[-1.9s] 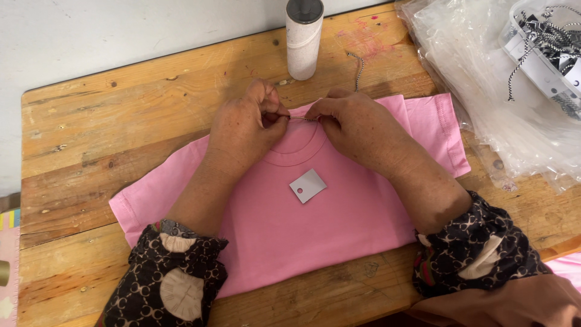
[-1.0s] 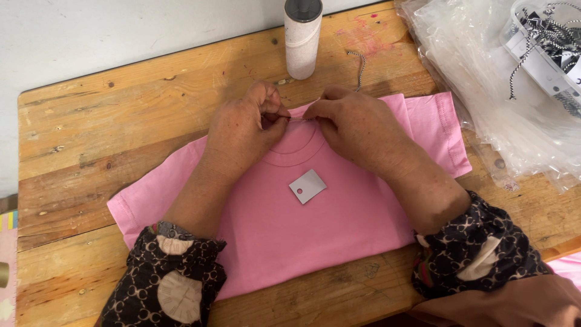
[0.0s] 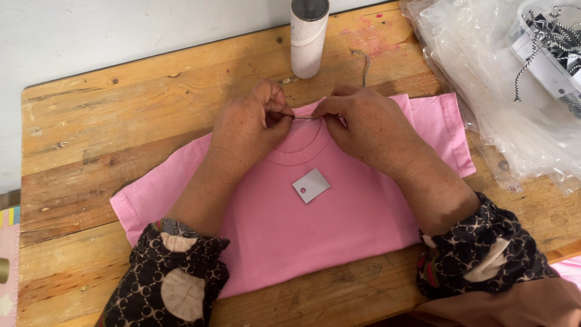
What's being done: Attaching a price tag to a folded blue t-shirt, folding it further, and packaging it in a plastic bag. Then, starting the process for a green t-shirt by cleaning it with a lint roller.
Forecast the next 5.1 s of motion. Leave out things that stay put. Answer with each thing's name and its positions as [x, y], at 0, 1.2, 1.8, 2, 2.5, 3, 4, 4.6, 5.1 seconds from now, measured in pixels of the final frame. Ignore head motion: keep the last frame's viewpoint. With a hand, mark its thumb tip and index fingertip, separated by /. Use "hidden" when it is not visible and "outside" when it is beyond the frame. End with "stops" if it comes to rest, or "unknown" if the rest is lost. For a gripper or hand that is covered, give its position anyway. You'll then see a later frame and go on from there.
thin wooden stick: [309, 118] [313, 115] [317, 106] [318, 105] [312, 112] [307, 108] [300, 108] [313, 105] [313, 118]
left hand: [285, 119]/[280, 104] [286, 119]/[281, 104] [298, 112]/[297, 102] [299, 112]/[296, 107] [298, 112]/[296, 108] [287, 116]/[285, 107] [286, 121]/[280, 105] stops
right hand: [323, 110]/[319, 118] [323, 118]/[319, 114] [318, 110]/[319, 109] [320, 109]/[320, 107] [310, 115]/[310, 109] [306, 111]/[308, 108] [302, 119]/[303, 115] [325, 106]/[313, 106] [326, 116]/[315, 118]

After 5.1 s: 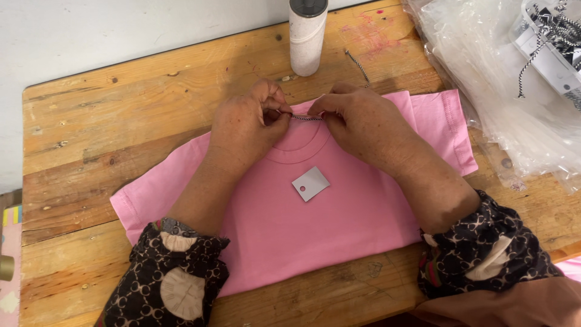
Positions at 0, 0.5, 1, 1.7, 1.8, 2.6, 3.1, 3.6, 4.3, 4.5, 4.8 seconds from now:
black-and-white braided cord: [367, 78] [367, 80] [368, 78] [414, 100] [490, 94] hidden hidden hidden hidden hidden hidden
black-and-white braided cord: hidden hidden hidden hidden hidden hidden outside outside outside outside [558, 20]
thin wooden stick: [313, 116] [313, 118] [313, 115] [498, 62] [523, 52] outside outside outside outside outside outside
left hand: [287, 118]/[280, 104] [287, 119]/[281, 104] [286, 118]/[280, 105] [399, 109]/[401, 110] [462, 92]/[458, 95] [534, 18]/[546, 3] outside outside outside outside [567, 11]/outside
right hand: [326, 114]/[315, 116] [324, 112]/[315, 117] [318, 119]/[315, 116] [438, 50]/[438, 45] outside outside outside outside outside outside [539, 33]/outside

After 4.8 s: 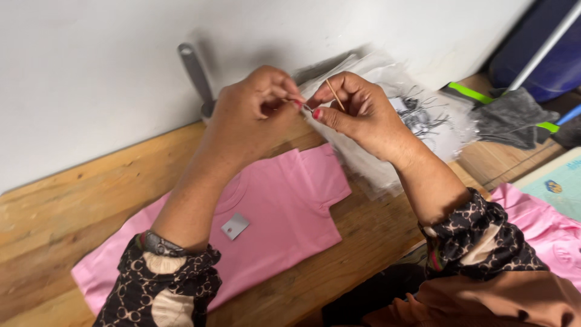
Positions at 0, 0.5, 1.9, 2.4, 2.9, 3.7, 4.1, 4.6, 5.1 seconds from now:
black-and-white braided cord: [309, 110] [282, 202] [256, 135] [259, 144] [290, 142] [278, 200] [278, 201] [273, 203] [274, 207]
thin wooden stick: [335, 94] [249, 163] [303, 91] [294, 104] [314, 89] [237, 153] [234, 156] [226, 166] [224, 167]
left hand: [298, 110]/[297, 93] [232, 183]/[233, 169] [212, 175]/[218, 159] [198, 182]/[204, 171] [231, 205]/[241, 187] [211, 179]/[218, 170] [217, 178]/[209, 167] [214, 184]/[204, 165] [214, 183]/[205, 165]
right hand: [311, 114]/[314, 96] [255, 176]/[249, 171] [284, 107]/[283, 96] [301, 113]/[295, 111] [305, 102]/[299, 96] [237, 161]/[231, 158] [233, 165]/[234, 164] [225, 176]/[232, 176] [225, 179]/[230, 177]

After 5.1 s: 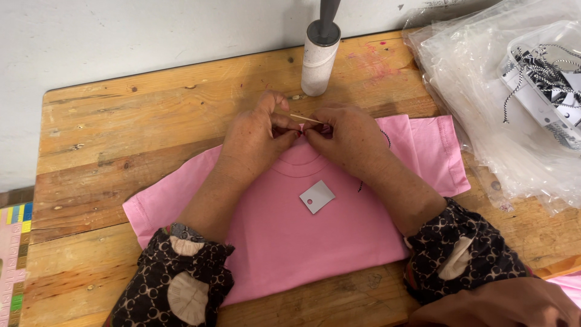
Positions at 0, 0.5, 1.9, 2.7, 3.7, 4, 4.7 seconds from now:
black-and-white braided cord: [361, 183] [327, 133] [367, 175] [368, 176] stops
thin wooden stick: [309, 119] [318, 112] [317, 133] [316, 135] [314, 135] [314, 134] [309, 132]
left hand: [292, 136]/[287, 111] [293, 134]/[288, 114] [293, 134]/[288, 117] [294, 134]/[290, 120] [294, 137]/[291, 121] [290, 138]/[287, 126] [289, 136]/[286, 131]
right hand: [307, 134]/[312, 133] [337, 115]/[317, 112] [330, 132]/[321, 136] [331, 132]/[323, 135] [326, 132]/[316, 134] [325, 132]/[313, 135] [322, 133]/[311, 134]

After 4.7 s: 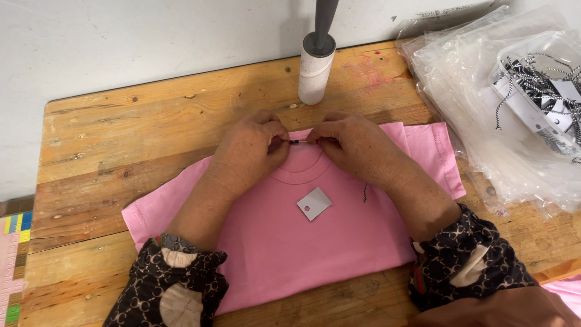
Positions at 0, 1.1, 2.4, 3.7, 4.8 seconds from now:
black-and-white braided cord: [366, 186] [366, 187] [280, 139] [283, 136] [278, 135]
thin wooden stick: [307, 141] [307, 142] [372, 114] stops
black-and-white price tag: [314, 203] [314, 203] [314, 203] [298, 134] [306, 138]
left hand: [287, 144]/[284, 139] [284, 143]/[283, 139] [205, 126]/[201, 121] [301, 144]/[303, 131] [300, 140]/[302, 121]
right hand: [319, 141]/[308, 142] [320, 140]/[309, 141] [344, 154]/[351, 153] [311, 134]/[307, 130] [311, 130]/[302, 124]

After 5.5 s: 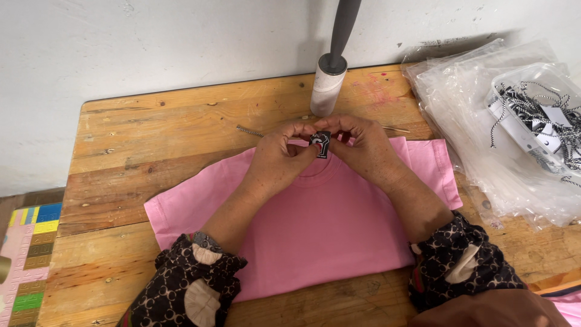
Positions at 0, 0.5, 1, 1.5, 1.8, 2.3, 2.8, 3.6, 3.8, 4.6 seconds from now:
black-and-white braided cord: [298, 139] [319, 141] [295, 145] [297, 147] [308, 140] [313, 157] [310, 163] [306, 152] [309, 150] [321, 151]
black-and-white price tag: [320, 144] [311, 144] [310, 153] [308, 156] [309, 156] [307, 154] [302, 152] [306, 162] [308, 162] [313, 161]
left hand: [316, 144]/[316, 129] [306, 136]/[308, 130] [287, 118]/[289, 114] [292, 119]/[293, 116] [306, 129]/[306, 118] [283, 142]/[285, 139] [289, 134]/[290, 132] [304, 145]/[313, 125] [308, 148]/[315, 134] [313, 142]/[311, 132]
right hand: [324, 141]/[315, 125] [331, 136]/[326, 125] [319, 156]/[313, 146] [317, 153]/[315, 146] [317, 144]/[316, 139] [321, 141]/[314, 139] [315, 157]/[311, 156] [313, 157]/[309, 155] [316, 149]/[312, 146] [312, 148]/[308, 129]

